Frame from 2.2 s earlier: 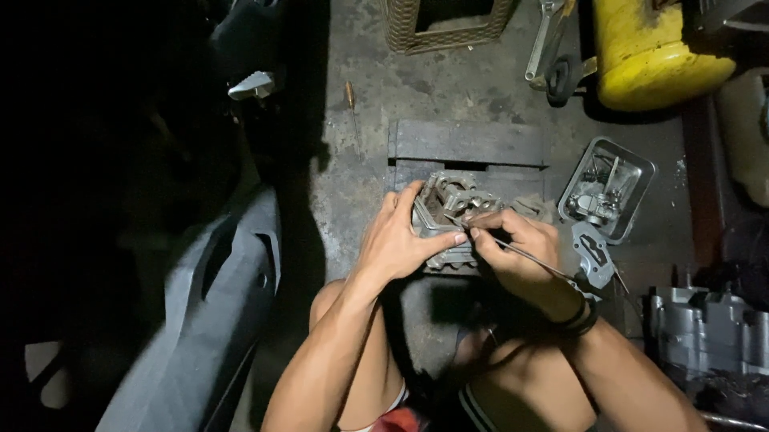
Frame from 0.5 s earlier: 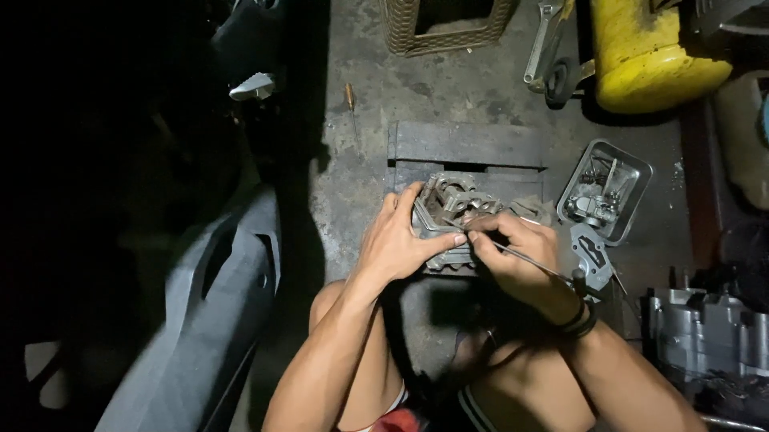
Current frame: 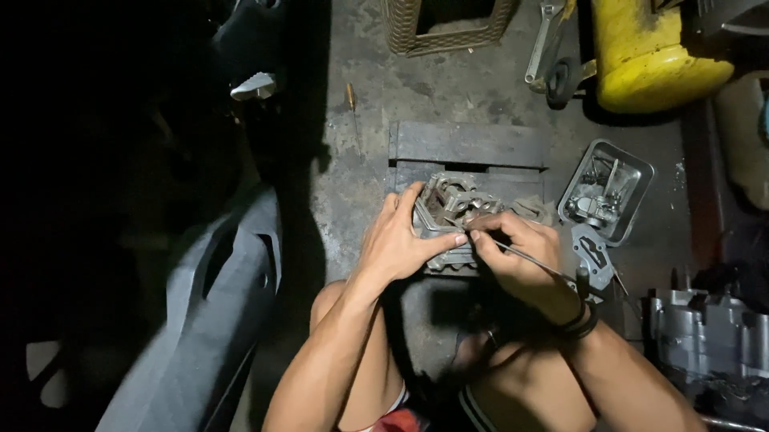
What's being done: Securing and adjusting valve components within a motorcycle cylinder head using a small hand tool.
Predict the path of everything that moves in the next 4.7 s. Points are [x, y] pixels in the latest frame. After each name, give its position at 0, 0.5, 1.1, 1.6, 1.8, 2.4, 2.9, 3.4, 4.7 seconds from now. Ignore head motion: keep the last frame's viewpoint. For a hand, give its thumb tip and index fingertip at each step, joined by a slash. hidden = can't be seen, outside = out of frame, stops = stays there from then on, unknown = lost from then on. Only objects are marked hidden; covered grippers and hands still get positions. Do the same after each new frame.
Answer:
aluminium motorcycle cylinder head: [454, 220] [454, 219] [449, 220] [443, 227] stops
long T-handle wrench: [529, 258] [521, 261] [527, 264] [503, 277] [503, 275] [500, 278] [500, 272] [497, 274] [508, 264]
left hand: [460, 241]/[420, 187] [458, 243]/[420, 187] [455, 249]/[420, 189] [442, 261]/[412, 194] [441, 262]/[412, 195] [437, 268]/[415, 196] [437, 267]/[417, 195] [436, 266]/[414, 195] [443, 263]/[414, 195]
right hand: [471, 228]/[471, 230] [466, 232]/[466, 234] [469, 236]/[470, 236] [458, 252]/[460, 254] [459, 248]/[460, 250] [451, 252]/[464, 255] [451, 250]/[463, 256] [447, 250]/[455, 260] [448, 237]/[452, 254]

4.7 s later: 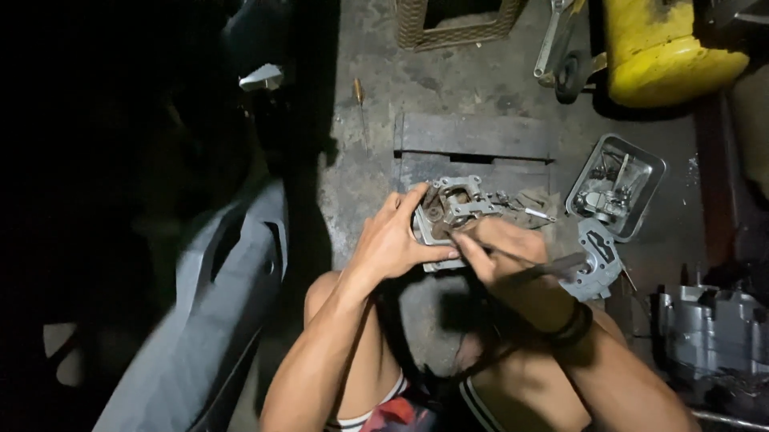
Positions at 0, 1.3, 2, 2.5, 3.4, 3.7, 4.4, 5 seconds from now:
aluminium motorcycle cylinder head: [452, 220] [454, 219] [454, 217] [452, 216] [458, 218] [455, 210] [444, 200] [431, 193]
long T-handle wrench: [517, 258] [531, 240] [528, 241] [535, 239] [625, 234] [599, 251] [603, 239] [494, 246]
left hand: [451, 257]/[423, 188] [451, 257]/[425, 187] [455, 256]/[427, 186] [455, 251]/[424, 184] [452, 260]/[424, 184] [454, 248]/[414, 178] [441, 217]/[404, 178] [447, 232]/[396, 180]
right hand: [457, 231]/[460, 247] [466, 222]/[481, 242] [462, 223]/[468, 236] [469, 221]/[474, 230] [574, 193]/[575, 194] [562, 211]/[563, 203] [628, 226]/[630, 190] [493, 255]/[489, 245]

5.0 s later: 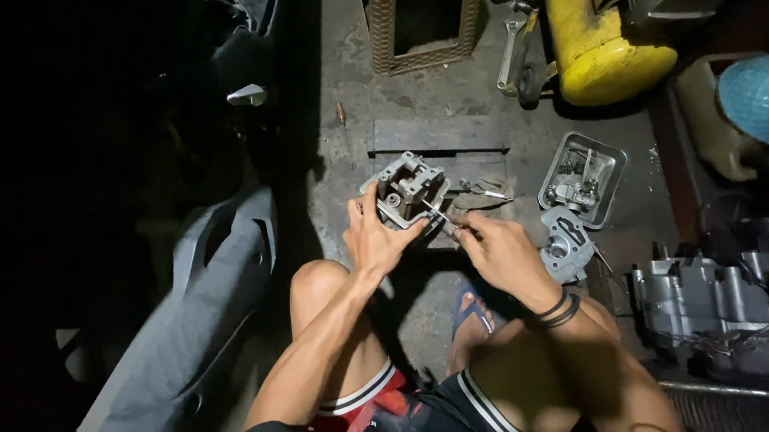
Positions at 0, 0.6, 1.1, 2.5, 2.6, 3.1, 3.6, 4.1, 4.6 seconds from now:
aluminium motorcycle cylinder head: [407, 192] [415, 202] [419, 208] [419, 211] [420, 211] [420, 211] [416, 206] stops
long T-handle wrench: [463, 228] [434, 219] [438, 223] [437, 225] [438, 225] [471, 246] [478, 249] [477, 259] [565, 268]
left hand: [424, 225]/[377, 184] [423, 248]/[377, 195] [406, 250]/[381, 204] [402, 237]/[385, 207] [402, 236]/[386, 207] [406, 233]/[384, 207] [441, 246]/[443, 221] [440, 234]/[439, 229] [454, 240]/[452, 214]
right hand: [462, 235]/[459, 228] [437, 228]/[439, 219] [437, 231]/[439, 214] [442, 232]/[438, 222] [442, 233]/[440, 220] [499, 242]/[508, 221] [521, 265]/[506, 231] [514, 280]/[502, 248] [585, 266]/[587, 256]

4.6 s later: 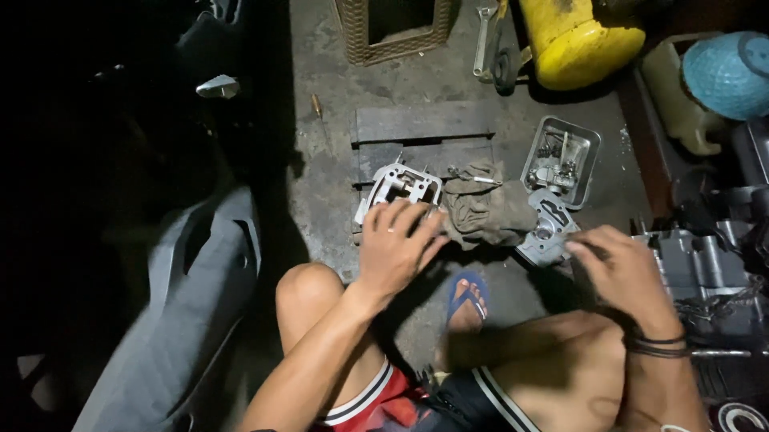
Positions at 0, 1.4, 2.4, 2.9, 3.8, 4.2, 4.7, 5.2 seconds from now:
aluminium motorcycle cylinder head: [402, 198] [401, 201] [401, 201] [401, 201] [402, 195] [398, 210] [418, 210] [406, 207]
long T-handle wrench: [555, 254] [610, 243] [517, 142] [432, 121] [423, 120] stops
small silver-handled valve tool: [479, 179] [479, 179] [479, 179] [479, 161] [477, 125] [497, 105] [483, 114] [461, 138]
left hand: [444, 233]/[440, 206] [457, 242]/[461, 220] [331, 185]/[318, 171] [352, 192]/[341, 182] [410, 217]/[373, 181] [404, 220]/[373, 177] [417, 244]/[387, 188] [410, 225]/[378, 182]
right hand: [573, 251]/[574, 241] [615, 256]/[625, 255] [565, 175]/[566, 160] [473, 144]/[476, 141] [503, 136]/[505, 135] [515, 129]/[514, 123] [515, 121]/[509, 110] [493, 141]/[490, 119]

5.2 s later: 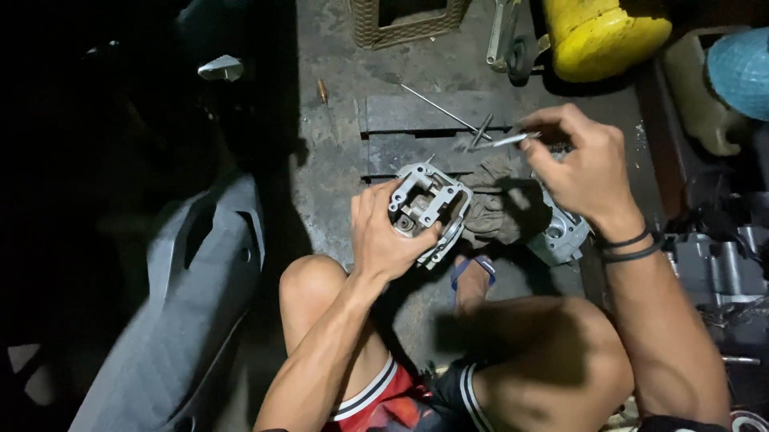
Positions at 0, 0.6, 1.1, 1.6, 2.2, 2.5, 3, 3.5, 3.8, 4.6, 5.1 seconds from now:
small silver-handled valve tool: [502, 142] [437, 184] [434, 184] hidden hidden hidden hidden hidden hidden hidden hidden
left hand: [434, 229]/[401, 182] [443, 232]/[407, 187] [443, 226]/[405, 185] [437, 219]/[401, 186] [437, 216]/[405, 189] [445, 217]/[405, 187] [449, 217]/[407, 185] [449, 216]/[408, 184] [450, 215]/[409, 188] [450, 219]/[409, 192] [448, 231]/[409, 192]
right hand: [533, 145]/[530, 121] [437, 198]/[450, 197] [444, 189]/[453, 191] [432, 187]/[445, 192] [439, 181]/[449, 184] [440, 190]/[444, 183] [434, 178]/[430, 169] [441, 189]/[435, 182] [450, 183]/[441, 175] [444, 194]/[437, 188] [447, 199]/[436, 194]

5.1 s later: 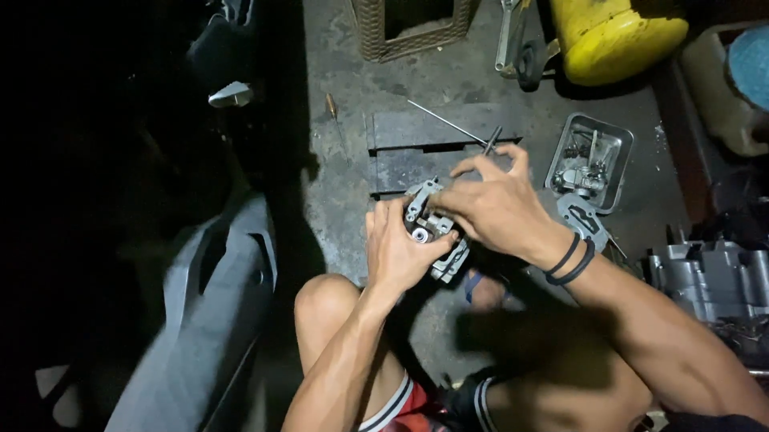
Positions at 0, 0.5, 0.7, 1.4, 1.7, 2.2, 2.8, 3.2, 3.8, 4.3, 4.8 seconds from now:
aluminium motorcycle cylinder head: [436, 229] [437, 231] [436, 231] [434, 233] [435, 232] [436, 230] [436, 233] [433, 229] [433, 226] [433, 224] [431, 214]
left hand: [453, 241]/[412, 203] [455, 245]/[416, 205] [454, 245]/[414, 205] [451, 253]/[412, 213] [452, 252]/[412, 215] [453, 253]/[415, 209] [454, 252]/[417, 208] [450, 235]/[411, 199] [450, 231]/[409, 196] [445, 229]/[411, 194] [438, 216]/[407, 173]
right hand: [450, 209]/[439, 204] [456, 205]/[446, 198] [454, 210]/[444, 201] [448, 204]/[443, 206] [452, 200]/[450, 202] [466, 206]/[464, 209] [456, 202]/[462, 208] [445, 201]/[447, 202] [442, 191]/[447, 196] [445, 189]/[445, 186] [455, 166]/[451, 161]

